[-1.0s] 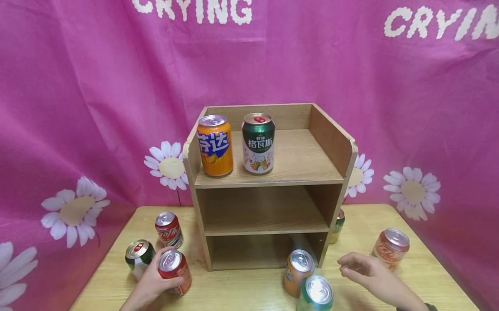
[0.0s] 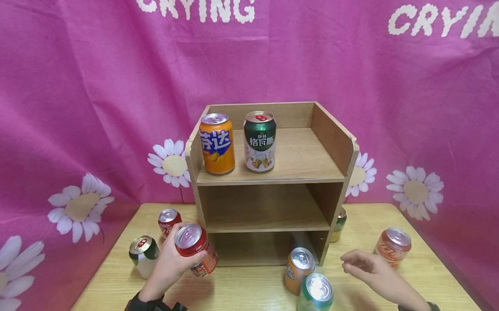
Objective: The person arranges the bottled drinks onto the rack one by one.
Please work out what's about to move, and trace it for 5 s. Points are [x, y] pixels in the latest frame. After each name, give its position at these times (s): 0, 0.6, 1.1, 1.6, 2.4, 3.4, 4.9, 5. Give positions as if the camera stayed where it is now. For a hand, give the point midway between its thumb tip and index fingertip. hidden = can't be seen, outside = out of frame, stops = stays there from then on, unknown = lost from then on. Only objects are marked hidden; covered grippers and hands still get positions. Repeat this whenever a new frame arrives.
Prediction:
red Coca-Cola can: [196, 250] [222, 236] [255, 211] [294, 191] [317, 156] [318, 146] stops
left hand: [206, 236] [230, 219] [266, 195] [304, 176] [326, 142] [324, 133] [316, 148] [316, 148]

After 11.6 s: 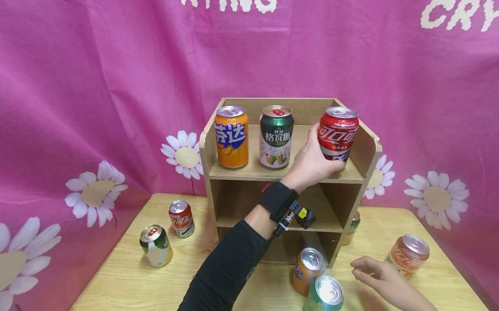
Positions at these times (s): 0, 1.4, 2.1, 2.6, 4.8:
left hand: [332, 143] [271, 228] [237, 232] [225, 230] [207, 225]
right hand: [350, 262] [349, 267] [336, 282] [327, 289] unknown

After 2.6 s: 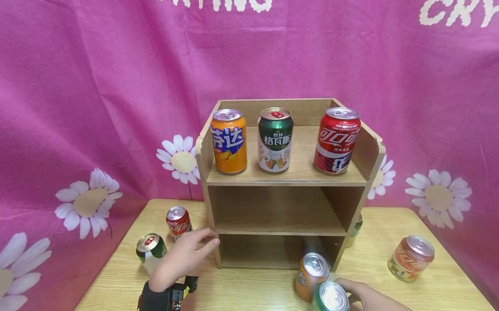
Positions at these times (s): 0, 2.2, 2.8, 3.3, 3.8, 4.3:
green Sprite can: [329, 300] hidden [336, 258] [325, 240] [301, 222] [294, 213]
left hand: [224, 237] [206, 232] stops

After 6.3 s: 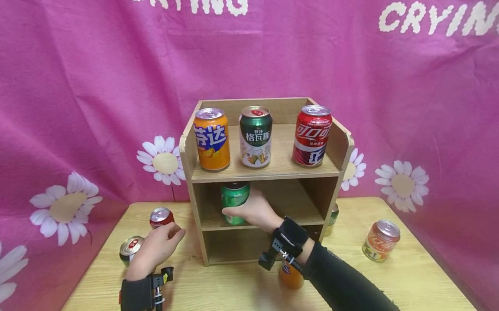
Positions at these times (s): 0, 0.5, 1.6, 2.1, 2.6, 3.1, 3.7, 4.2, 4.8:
green Sprite can: [235, 203] [228, 203] [223, 200] stops

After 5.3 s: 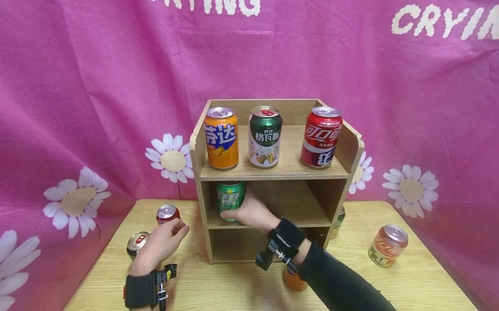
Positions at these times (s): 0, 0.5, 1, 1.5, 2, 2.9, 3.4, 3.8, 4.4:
left hand: [194, 225] [194, 226] [195, 226] [194, 227] [194, 227] [192, 226] [183, 218] [162, 220] [157, 235]
right hand: [231, 194] [232, 195] [233, 196] [231, 196] [229, 196] [245, 203] [293, 234] [322, 244] [325, 242]

